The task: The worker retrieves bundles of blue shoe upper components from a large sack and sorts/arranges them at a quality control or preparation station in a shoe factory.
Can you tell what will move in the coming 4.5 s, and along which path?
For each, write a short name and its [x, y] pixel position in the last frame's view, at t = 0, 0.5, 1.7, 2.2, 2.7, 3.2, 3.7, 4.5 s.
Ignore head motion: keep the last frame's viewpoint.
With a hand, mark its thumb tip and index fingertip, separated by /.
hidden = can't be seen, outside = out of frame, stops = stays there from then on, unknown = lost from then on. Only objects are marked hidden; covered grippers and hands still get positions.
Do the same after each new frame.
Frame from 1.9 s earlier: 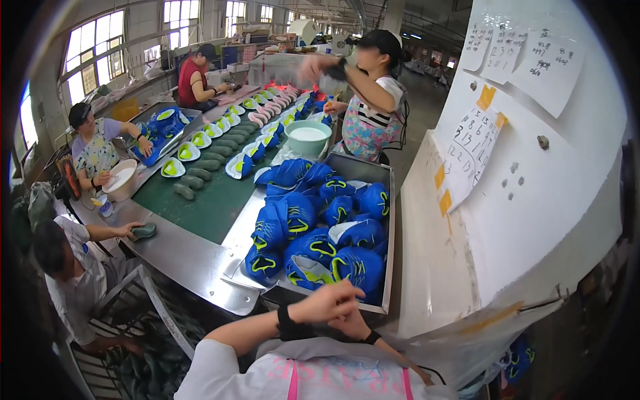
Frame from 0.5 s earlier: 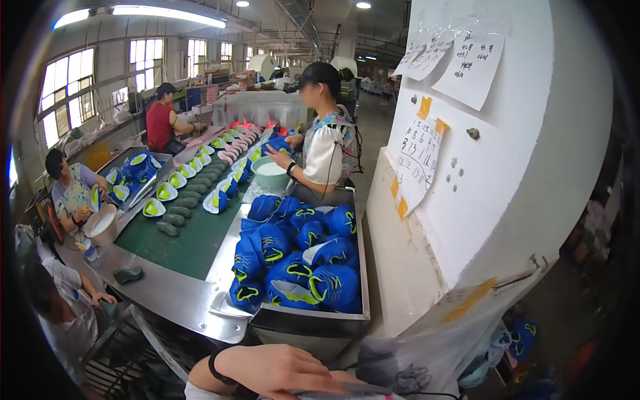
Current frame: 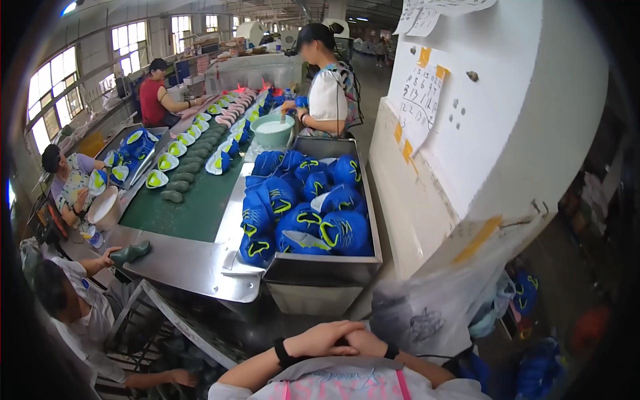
bundle of blue shoe uppers: [474, 372] [474, 372] [474, 372] [474, 372] outside outside [431, 398] [444, 391]
black cord: hidden [345, 377] [497, 318] [422, 326] [444, 326] [444, 326] [444, 326] hidden
black cord: hidden hidden hidden [489, 388] [489, 388] [464, 395] outside hidden
left hand: [355, 354]/[364, 326] [360, 382]/[372, 369] [495, 318]/[502, 310] [416, 326]/[420, 313] [486, 387]/[500, 379] [482, 378]/[480, 376] [482, 370]/[475, 371] outside
right hand: [336, 349]/[333, 335] [343, 386]/[344, 374] outside/[438, 396] outside outside outside outside outside

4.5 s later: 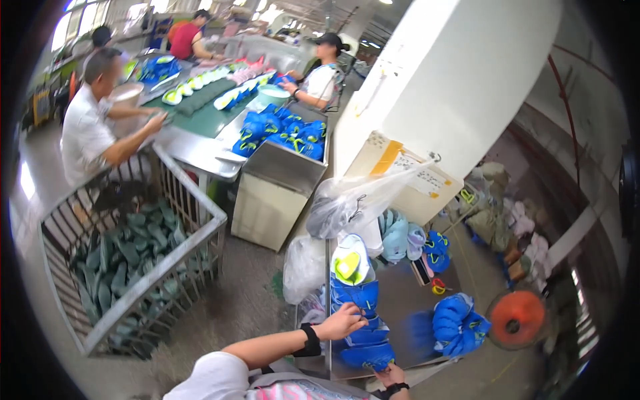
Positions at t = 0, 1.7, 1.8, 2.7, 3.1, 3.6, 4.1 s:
bundle of blue shoe uppers: [360, 315] hidden outside [58, 326] hidden hidden hidden

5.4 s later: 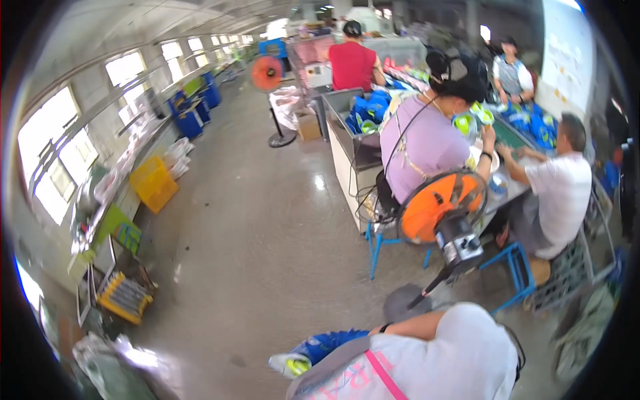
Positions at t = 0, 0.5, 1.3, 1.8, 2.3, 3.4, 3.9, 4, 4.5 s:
bundle of blue shoe uppers: [320, 350] [294, 292] [284, 121] [316, 107] [344, 96] [385, 113] [391, 132] [391, 130] [379, 115]
black cord: hidden hidden [313, 108] hidden hidden [360, 125] [330, 153] [333, 150] [338, 131]
left hand: [292, 377]/[289, 377] [268, 310]/[266, 311] [253, 135]/[251, 138] [291, 106]/[294, 109] [329, 85]/[330, 92] [380, 91]/[380, 83] [379, 108]/[389, 105] [381, 103]/[390, 103] [348, 134]/[358, 131]
right hand: [361, 341]/[366, 337] [305, 286]/[314, 290] [314, 100]/[313, 105] [330, 120]/[326, 122] [342, 105]/[345, 103] [361, 124]/[360, 126] [313, 152]/[310, 154] [318, 149]/[317, 150] [326, 131]/[330, 133]

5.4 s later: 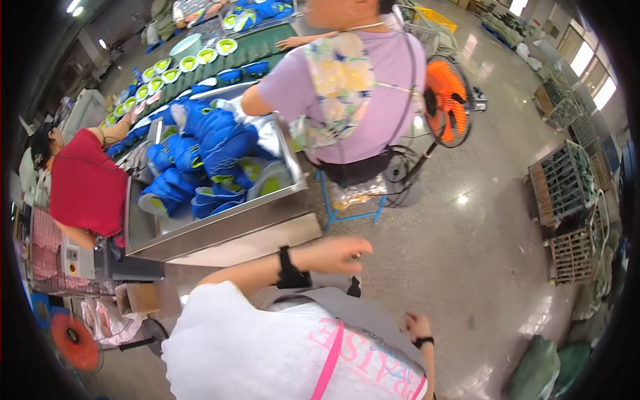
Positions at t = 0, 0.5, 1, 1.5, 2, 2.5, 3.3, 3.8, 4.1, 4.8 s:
black cord: [416, 254] [486, 255] [520, 190] [511, 134] [502, 90] [475, 62] outside outside outside outside
left hand: [357, 272]/[370, 251] [460, 260]/[466, 254] [507, 200]/[503, 200] [507, 134]/[504, 137] [502, 80]/[501, 82] [477, 52]/[472, 51] [424, 1]/[425, 3] outside outside outside
right hand: [407, 317]/[406, 318] [498, 260]/[495, 266] [520, 194]/[518, 193] [511, 150]/[509, 145] [499, 105]/[497, 108] [476, 65]/[476, 67] [431, 5]/[430, 4] outside outside outside

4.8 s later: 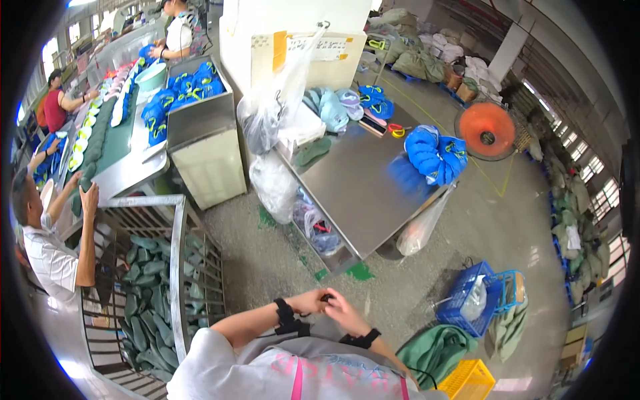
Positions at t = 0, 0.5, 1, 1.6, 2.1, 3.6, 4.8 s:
bundle of blue shoe uppers: [436, 154] [436, 154] [436, 154] [436, 154] [434, 154] [371, 165] [377, 159]
black cord: [326, 298] [278, 149] [273, 97] [278, 109] stops
left hand: [330, 306]/[336, 300] [282, 154]/[279, 152] [272, 103]/[258, 88] [304, 153]/[309, 145] [335, 219]/[337, 214] [350, 197]/[347, 178] [356, 208]/[353, 182]
right hand: [329, 308]/[330, 290] [363, 254]/[360, 246] [367, 249]/[364, 243] [427, 173]/[436, 154] [422, 165]/[426, 154] [393, 223]/[390, 210] [379, 216]/[374, 202]

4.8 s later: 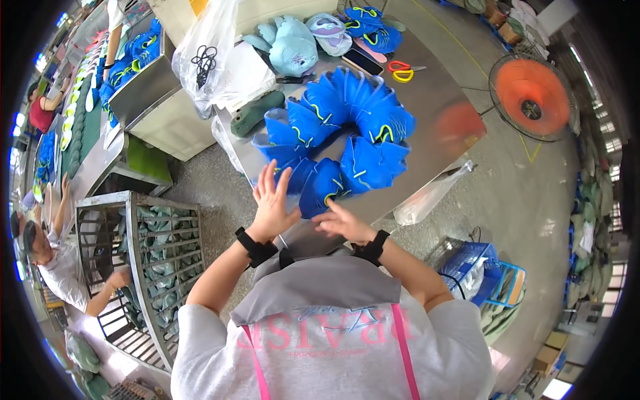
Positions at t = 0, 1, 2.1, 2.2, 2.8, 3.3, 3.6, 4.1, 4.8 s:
bundle of blue shoe uppers: [338, 135] [327, 163] [332, 182] [332, 181] [320, 188] [318, 180] [316, 180] [308, 180] [330, 174]
black cord: hidden hidden [342, 154] [342, 154] [336, 148] [330, 142] [334, 147] [336, 138] [348, 98]
left hand: [293, 212]/[290, 176] [263, 220]/[278, 203] [295, 148]/[288, 131] [295, 148]/[288, 132] [344, 162]/[341, 160] [317, 149]/[320, 147] [322, 150]/[324, 147] [341, 150]/[339, 146] [304, 104]/[306, 103]
right hand: [324, 227]/[329, 196] [355, 213]/[343, 213] [401, 180]/[402, 168] [398, 181]/[399, 168] [349, 153]/[344, 148] [351, 151]/[345, 138] [343, 145]/[346, 141] [366, 103]/[350, 104] [392, 84]/[391, 92]

